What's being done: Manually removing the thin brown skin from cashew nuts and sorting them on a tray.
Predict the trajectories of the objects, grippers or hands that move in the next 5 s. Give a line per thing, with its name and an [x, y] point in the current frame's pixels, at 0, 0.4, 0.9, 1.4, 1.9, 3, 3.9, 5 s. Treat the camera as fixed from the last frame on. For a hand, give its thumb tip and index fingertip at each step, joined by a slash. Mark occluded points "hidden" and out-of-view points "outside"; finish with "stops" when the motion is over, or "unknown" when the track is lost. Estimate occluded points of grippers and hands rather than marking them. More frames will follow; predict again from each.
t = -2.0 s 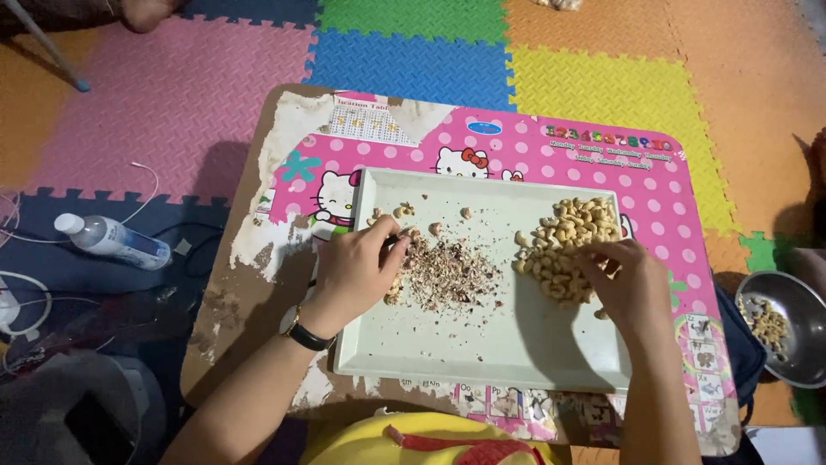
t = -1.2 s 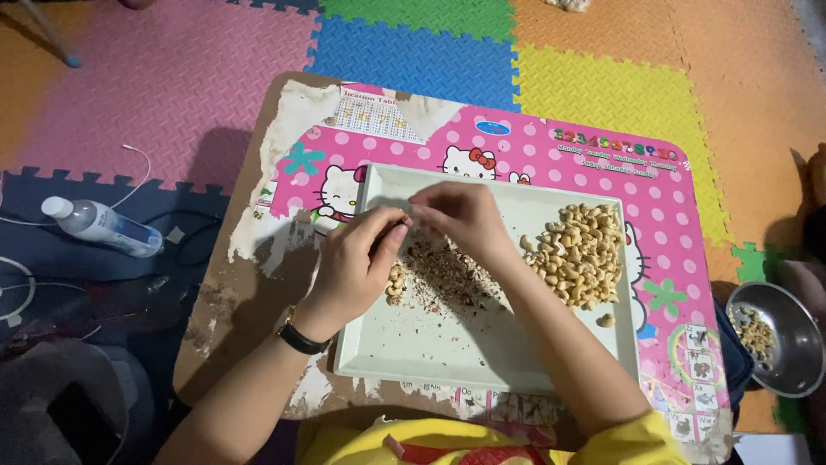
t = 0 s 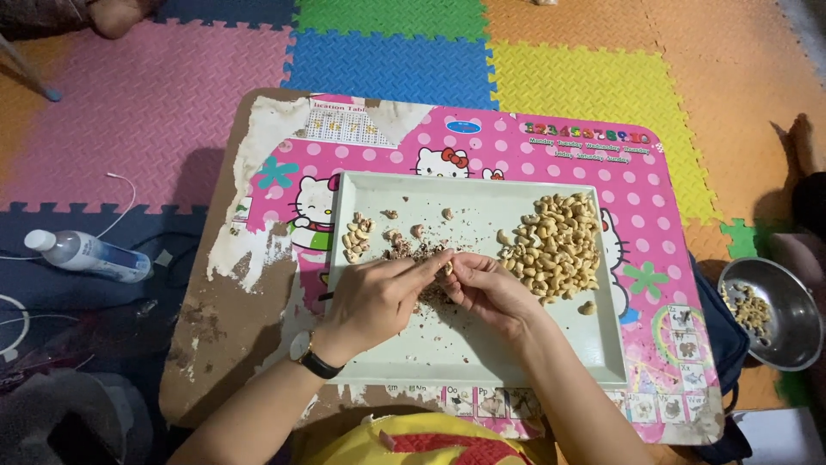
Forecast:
small dark-handled peeling knife: [403, 276] [405, 272] [404, 280] hidden hidden [400, 283] [390, 256] [343, 213]
left hand: [429, 270]/[448, 254] [420, 264]/[440, 240] [424, 265]/[443, 243] [420, 268]/[441, 248] [422, 270]/[443, 248] [426, 269]/[445, 250] [399, 253]/[407, 244] [361, 209]/[354, 202]
right hand: [459, 263]/[447, 263] [459, 261]/[445, 253] [445, 267]/[447, 244] [446, 269]/[446, 253] [449, 267]/[448, 253] [452, 267]/[447, 253] [450, 274]/[440, 266] [432, 237]/[423, 222]

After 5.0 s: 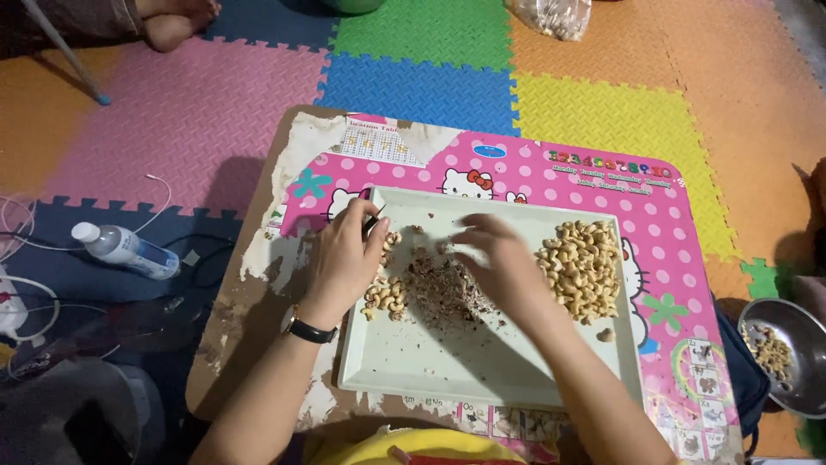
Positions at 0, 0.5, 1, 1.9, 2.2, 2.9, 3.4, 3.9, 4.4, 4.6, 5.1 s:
small dark-handled peeling knife: [369, 225] [369, 221] [411, 293] hidden hidden [408, 290] [408, 289] [408, 289] [405, 285] [412, 285] hidden
left hand: [387, 222]/[380, 215] [378, 218]/[385, 223] [436, 279]/[452, 262] [442, 282]/[459, 265] [439, 279]/[458, 266] [441, 283]/[459, 269] [438, 280]/[461, 264] [440, 284]/[457, 272] [434, 273]/[450, 263] [440, 278]/[444, 276] [441, 280]/[460, 260]
right hand: [453, 252]/[444, 237] [404, 244]/[396, 227] [455, 288]/[457, 266] [456, 284]/[466, 269] [455, 287]/[467, 272] [456, 288]/[467, 273] [455, 288]/[466, 272] [453, 288]/[464, 272] [469, 279]/[461, 266] stops

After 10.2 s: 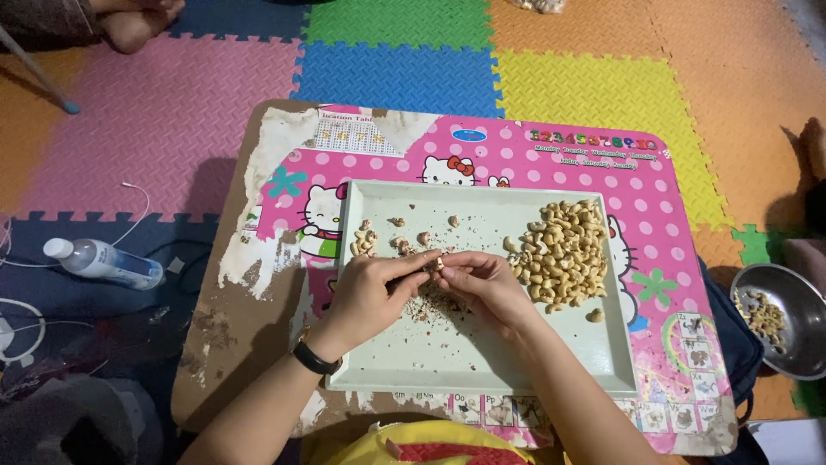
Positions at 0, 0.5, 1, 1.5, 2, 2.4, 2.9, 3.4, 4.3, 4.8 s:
small dark-handled peeling knife: [395, 283] [393, 286] [391, 267] [388, 265] [345, 232] [361, 243] [368, 261] [391, 268] hidden hidden
cashew nut: hidden hidden hidden hidden hidden hidden [410, 267] [431, 260] stops
left hand: [423, 275]/[439, 253] [417, 269]/[435, 257] [410, 262]/[418, 246] [405, 264]/[395, 275] [352, 241]/[350, 227] [365, 258]/[363, 254] [401, 272]/[408, 258] [410, 251]/[427, 241] [420, 272]/[438, 243] [414, 265]/[435, 243]
right hand: [448, 272]/[442, 262] [444, 273]/[444, 262] [437, 276]/[438, 258] [434, 279]/[436, 259] [564, 269]/[566, 258] [495, 264]/[489, 249] [422, 280]/[414, 253] [443, 267]/[432, 258] stops

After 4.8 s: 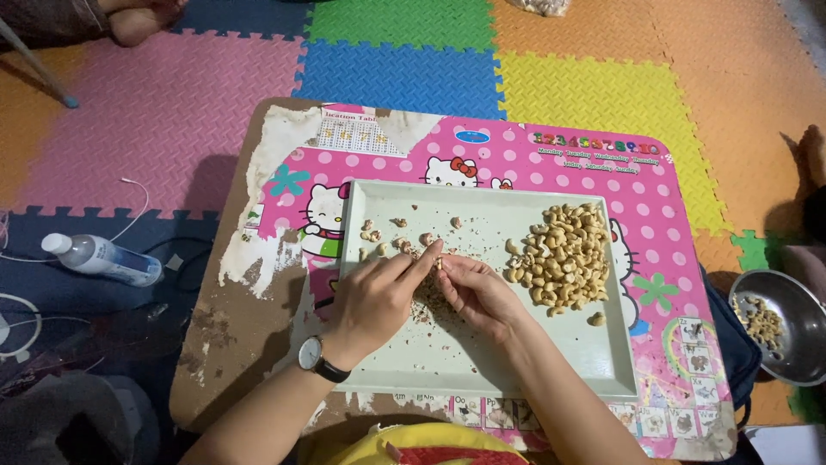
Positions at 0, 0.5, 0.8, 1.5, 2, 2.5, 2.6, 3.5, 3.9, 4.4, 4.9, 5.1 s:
small dark-handled peeling knife: hidden hidden hidden hidden [402, 271] [392, 277] [392, 278] [366, 240] [356, 226] [378, 250] [399, 283] [404, 285]
left hand: [417, 264]/[439, 242] [414, 266]/[439, 245] [425, 268]/[442, 244] [425, 270]/[443, 246] [412, 264]/[442, 249] [419, 264]/[436, 243] [421, 266]/[438, 245] [422, 270]/[436, 250] [365, 226]/[371, 215] [383, 258]/[381, 247] [421, 278]/[427, 266] [419, 281]/[429, 262]
right hand: [451, 266]/[439, 259] [449, 265]/[438, 260] [448, 267]/[436, 254] [451, 266]/[444, 254] [452, 266]/[444, 255] [445, 268]/[439, 249] [438, 274]/[440, 246] [430, 272]/[441, 247] [555, 251]/[553, 236] [497, 263]/[491, 242] [436, 276]/[426, 253] [440, 271]/[430, 250]

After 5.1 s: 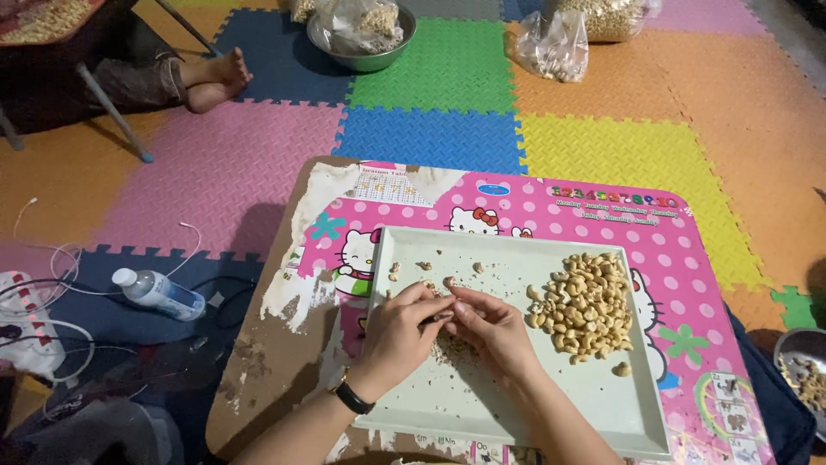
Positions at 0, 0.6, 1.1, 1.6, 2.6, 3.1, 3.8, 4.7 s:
small dark-handled peeling knife: [427, 322] [419, 320] hidden hidden [411, 319] [413, 326] [410, 320] [407, 317]

